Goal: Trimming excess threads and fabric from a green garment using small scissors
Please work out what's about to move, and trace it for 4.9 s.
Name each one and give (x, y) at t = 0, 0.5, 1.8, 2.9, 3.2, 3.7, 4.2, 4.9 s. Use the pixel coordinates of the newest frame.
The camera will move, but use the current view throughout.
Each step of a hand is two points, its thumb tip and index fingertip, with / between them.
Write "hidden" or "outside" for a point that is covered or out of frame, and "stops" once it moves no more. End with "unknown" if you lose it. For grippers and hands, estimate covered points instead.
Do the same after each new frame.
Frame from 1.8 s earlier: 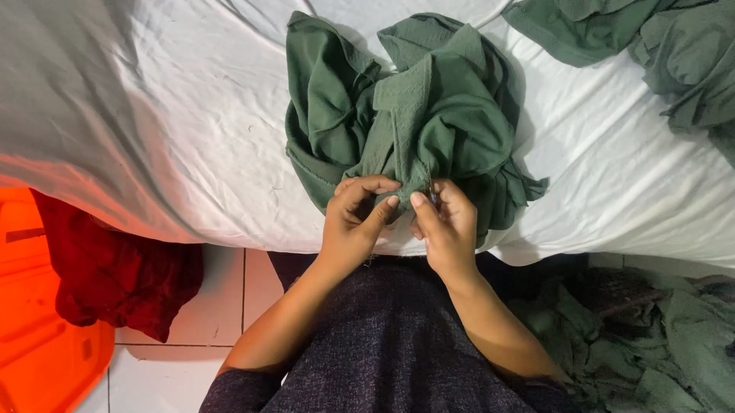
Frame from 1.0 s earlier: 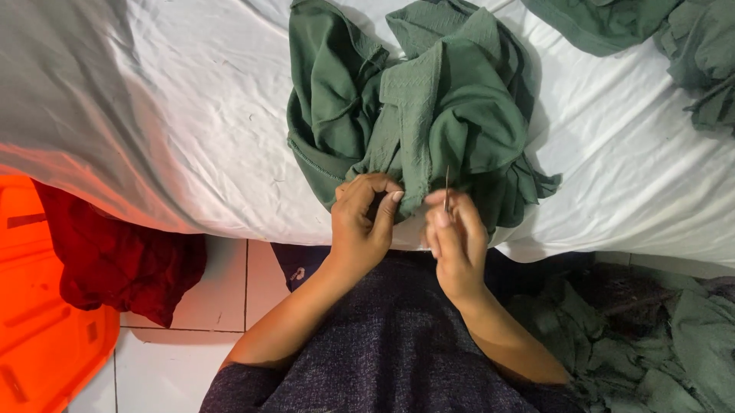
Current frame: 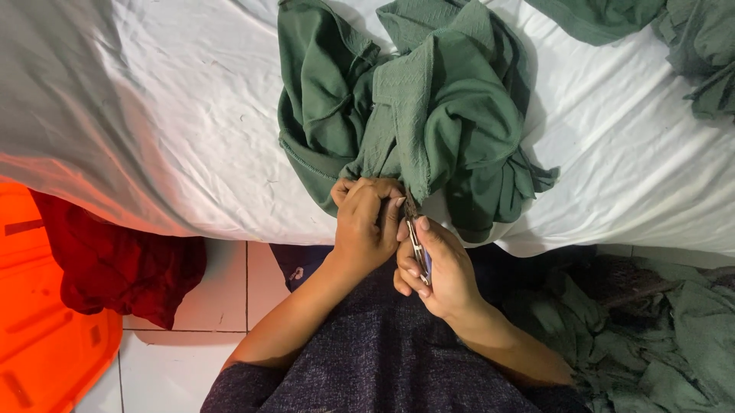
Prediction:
small thread snips with blue handle: (418, 237) (417, 233) (434, 222) (414, 240) (412, 243) (410, 225) (449, 212) (439, 199)
left hand: (401, 189)/(402, 195) (400, 187)/(401, 193) (396, 208)/(381, 188) (384, 192)/(387, 194) (384, 193)/(385, 197) (387, 194)/(391, 201) (366, 201)/(372, 215) (385, 185)/(384, 180)
right hand: (422, 222)/(398, 235) (420, 216)/(399, 230) (434, 230)/(416, 225) (421, 228)/(388, 243) (417, 226)/(386, 246) (415, 207)/(386, 227) (458, 208)/(427, 209) (408, 201)/(414, 201)

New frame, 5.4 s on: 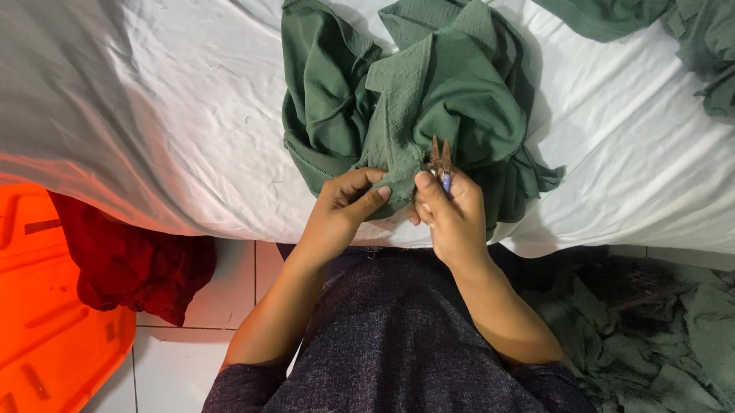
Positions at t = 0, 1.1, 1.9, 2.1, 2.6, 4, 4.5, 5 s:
small thread snips with blue handle: (442, 174) (456, 182) (459, 195) (449, 196) (442, 197) (417, 237) (443, 228) (436, 218)
left hand: (388, 188)/(397, 185) (404, 201)/(403, 172) (399, 195)/(400, 172) (403, 193)/(405, 176) (394, 191)/(406, 196) (396, 200)/(403, 210) (384, 196)/(393, 201) (400, 204)/(403, 203)
right hand: (420, 173)/(423, 194) (431, 177)/(432, 191) (432, 193)/(431, 187) (421, 193)/(421, 193) (414, 193)/(414, 195) (422, 223)/(394, 238) (455, 221)/(420, 220) (444, 217)/(419, 210)

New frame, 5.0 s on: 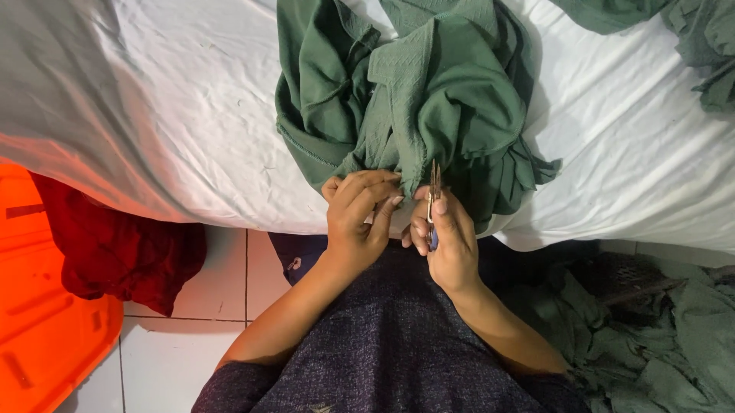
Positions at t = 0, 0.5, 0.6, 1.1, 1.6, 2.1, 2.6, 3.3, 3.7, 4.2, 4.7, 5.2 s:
small thread snips with blue handle: (433, 206) (414, 245) (415, 244) (410, 226) (410, 225) (469, 210) (445, 200) (455, 206) (460, 205) (478, 197) (475, 202) (491, 191)
green garment: (407, 98) (405, 98) (406, 99) (407, 99) (409, 98) (407, 102) (405, 109) (406, 114) (405, 119) (406, 113) stops
left hand: (397, 191)/(400, 190) (392, 189)/(396, 196) (393, 190)/(398, 196) (397, 190)/(402, 200) (397, 191)/(404, 198) (376, 203)/(382, 214) (402, 215)/(394, 189) (397, 224)/(379, 185) (385, 214)/(382, 211) (384, 274)/(370, 273) (404, 214)/(396, 203) (386, 207)/(364, 204)
right hand: (441, 205)/(416, 199) (420, 237)/(392, 248) (418, 235)/(390, 247) (415, 216)/(392, 231) (413, 215)/(391, 231) (455, 215)/(438, 206) (417, 201)/(413, 209) (426, 201)/(431, 201) (432, 204)/(430, 205) (452, 191)/(444, 200) (451, 199)/(444, 200) (452, 192)/(464, 181)

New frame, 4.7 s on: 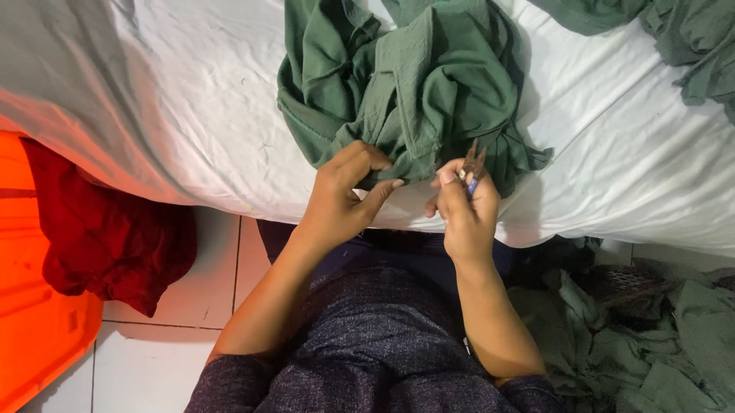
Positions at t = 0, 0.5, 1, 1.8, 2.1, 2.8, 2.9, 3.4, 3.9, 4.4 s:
small thread snips with blue handle: (470, 176) (486, 163) (475, 165) (456, 173) (451, 175) (411, 227) (408, 226) (402, 217) (433, 222) (415, 234)
left hand: (400, 180)/(392, 167) (382, 169)/(360, 166) (384, 169)/(390, 150) (395, 170)/(397, 172) (398, 175)/(395, 165) (389, 174)/(390, 172) (390, 173)/(390, 172) (395, 177)/(395, 175) (409, 192)/(403, 173) (399, 181)/(400, 182)
right hand: (446, 172)/(439, 176) (447, 163)/(459, 154) (446, 170)/(436, 156) (421, 173)/(421, 171) (419, 172)/(418, 170) (413, 222)/(384, 215) (410, 222)/(383, 219) (406, 217)/(379, 220) (442, 218)/(412, 214) (422, 230)/(396, 235)

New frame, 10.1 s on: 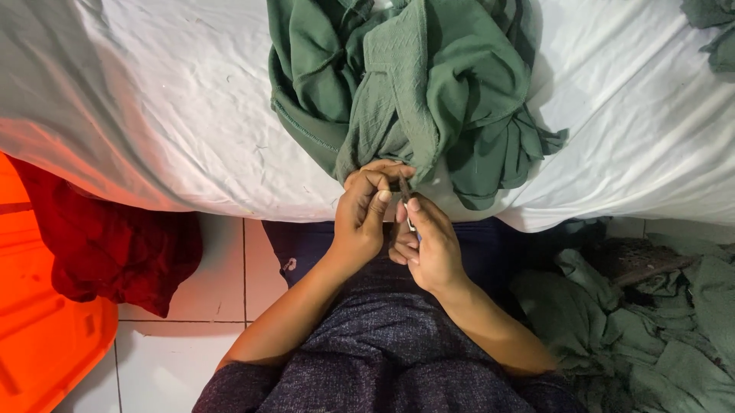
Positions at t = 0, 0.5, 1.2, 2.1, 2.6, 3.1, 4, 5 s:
small thread snips with blue handle: (409, 212) (429, 223) (419, 219) (477, 206) (445, 207) (425, 240) (410, 218) (451, 211)
left hand: (384, 185)/(390, 200) (380, 193)/(386, 209) (371, 197)/(381, 208) (427, 230)/(433, 237) (420, 198)/(421, 188) (390, 193)/(392, 195) (383, 199)/(387, 209) (407, 210)/(400, 190)
right hand: (414, 200)/(396, 218) (434, 220)/(410, 217) (426, 208)/(400, 221) (457, 219)/(451, 205) (429, 200)/(433, 204) (434, 234)/(409, 243) (418, 204)/(394, 224) (416, 210)/(427, 199)

